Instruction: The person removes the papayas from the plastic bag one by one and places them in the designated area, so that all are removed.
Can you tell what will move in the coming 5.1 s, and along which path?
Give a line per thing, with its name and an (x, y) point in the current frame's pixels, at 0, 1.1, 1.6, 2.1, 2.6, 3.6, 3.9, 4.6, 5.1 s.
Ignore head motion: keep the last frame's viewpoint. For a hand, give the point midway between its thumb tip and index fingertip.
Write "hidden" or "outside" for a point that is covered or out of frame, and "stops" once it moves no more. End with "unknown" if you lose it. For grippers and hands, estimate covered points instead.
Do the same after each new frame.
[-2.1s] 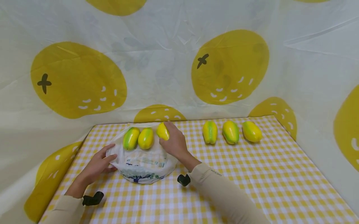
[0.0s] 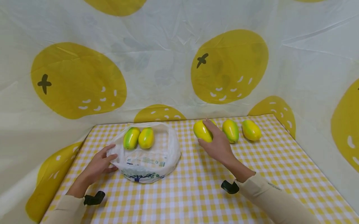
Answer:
yellow-green papaya: (203, 131) (232, 135) (243, 138) (251, 140) (256, 142) (262, 145) (262, 145) (261, 147) (262, 149)
right hand: (205, 130) (235, 133) (247, 136) (255, 138) (261, 140) (267, 142) (267, 143) (266, 146) (266, 148)

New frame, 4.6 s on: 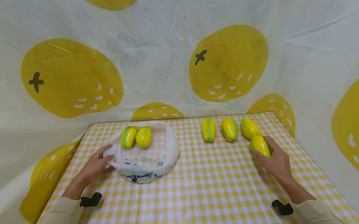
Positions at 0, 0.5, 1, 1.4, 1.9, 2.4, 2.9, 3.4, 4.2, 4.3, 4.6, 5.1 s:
yellow-green papaya: (261, 147) (262, 149) (262, 150) (262, 151) (262, 152) (262, 153) (255, 156) stops
right hand: (265, 144) (265, 146) (266, 147) (266, 148) (267, 148) (266, 147) (265, 142) (255, 139) (237, 135) (232, 135) (223, 133) (211, 132)

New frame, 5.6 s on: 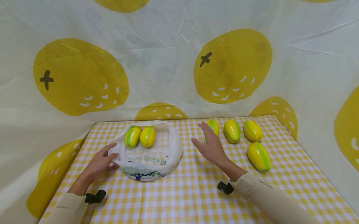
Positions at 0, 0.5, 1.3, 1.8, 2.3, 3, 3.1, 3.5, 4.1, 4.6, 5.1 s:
right hand: (199, 132) (185, 131) (168, 130) (160, 129) (153, 129) (148, 131) (147, 132) (148, 134) (149, 134) (148, 133) (153, 132)

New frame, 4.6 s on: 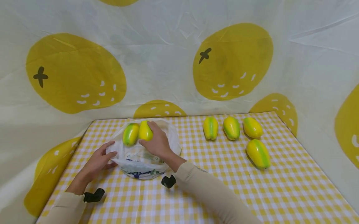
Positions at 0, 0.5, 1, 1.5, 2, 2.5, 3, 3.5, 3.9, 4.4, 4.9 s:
yellow-green papaya: (146, 132) (152, 131) (160, 131) (174, 135) (185, 136) (195, 138) (205, 138) (214, 139) (220, 140) (227, 142) (233, 144)
right hand: (147, 131) (152, 130) (160, 130) (173, 134) (185, 136) (195, 137) (207, 138) (216, 138) (221, 139) (228, 141) (235, 143)

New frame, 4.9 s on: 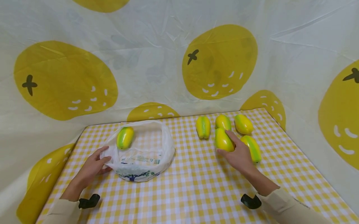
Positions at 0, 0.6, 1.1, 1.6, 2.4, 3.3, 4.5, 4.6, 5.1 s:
yellow-green papaya: (224, 141) (228, 142) (229, 143) (230, 145) (230, 146) stops
right hand: (226, 140) (230, 140) (232, 142) (232, 143) (232, 145) (232, 146) (218, 137) (214, 136) (199, 134)

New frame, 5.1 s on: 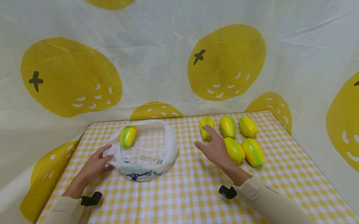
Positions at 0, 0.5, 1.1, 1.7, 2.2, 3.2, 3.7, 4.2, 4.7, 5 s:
right hand: (203, 135) (191, 133) (171, 133) (155, 133) (145, 132) (135, 131) (133, 132) (131, 132) stops

